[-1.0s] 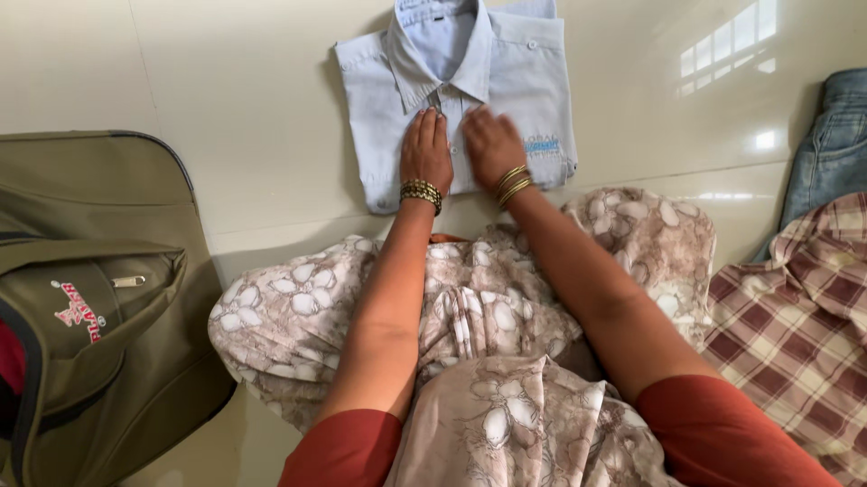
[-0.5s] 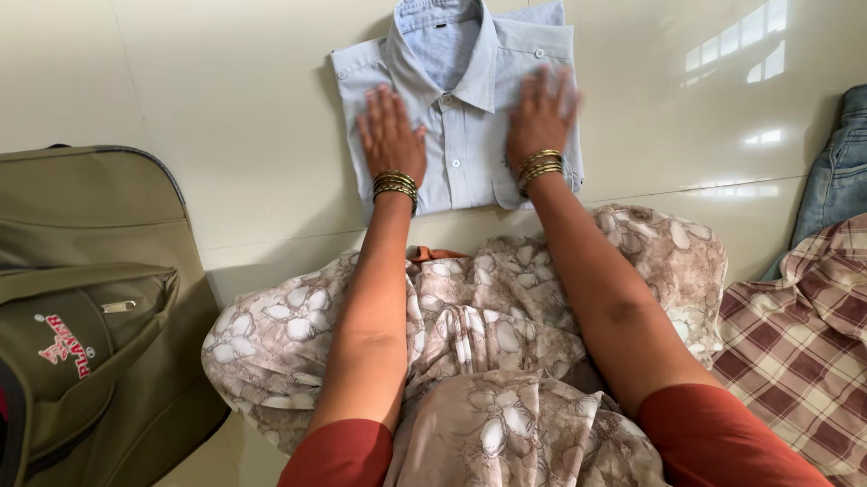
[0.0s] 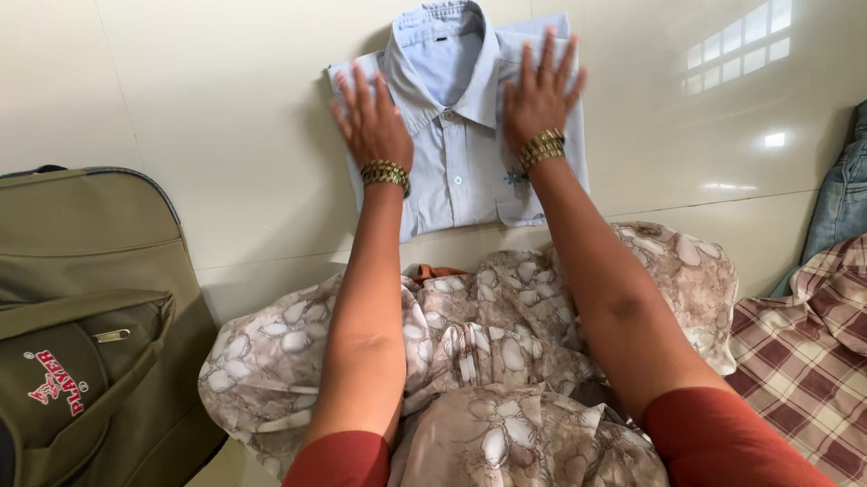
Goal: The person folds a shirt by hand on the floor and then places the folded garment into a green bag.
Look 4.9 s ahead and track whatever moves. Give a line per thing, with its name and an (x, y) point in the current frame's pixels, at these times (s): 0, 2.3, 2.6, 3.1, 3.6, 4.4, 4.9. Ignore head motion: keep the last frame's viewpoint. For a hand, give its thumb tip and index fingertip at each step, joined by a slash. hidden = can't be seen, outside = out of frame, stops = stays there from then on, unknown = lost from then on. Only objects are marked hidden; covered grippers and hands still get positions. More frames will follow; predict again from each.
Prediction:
light blue collared shirt: (458, 133) (4, 478) (66, 436) (105, 402) (94, 423) outside hidden
olive green duffel bag: (88, 331) (88, 331) (88, 331) (88, 331) outside outside (345, 381)
right hand: (506, 80)/(529, 40) (99, 358)/(60, 373) (155, 353)/(136, 361) (208, 397)/(189, 373) outside outside (671, 231)/(712, 204)

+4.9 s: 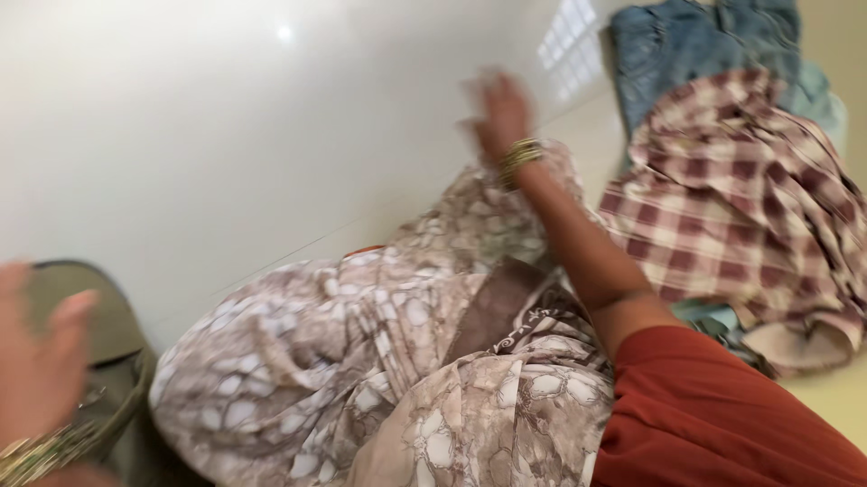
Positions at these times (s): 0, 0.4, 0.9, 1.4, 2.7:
maroon plaid shirt: (732, 210) (732, 210) (692, 143) (686, 145) (465, 129)
left hand: (130, 309)/(72, 282) (344, 192)/(327, 181) (312, 214)/(302, 211) (307, 215)/(300, 214) (331, 208)/(341, 196)
right hand: (459, 129)/(465, 89) (650, 170)/(690, 149) (722, 146)/(741, 145) (707, 159)/(714, 155) (470, 196)/(478, 138)

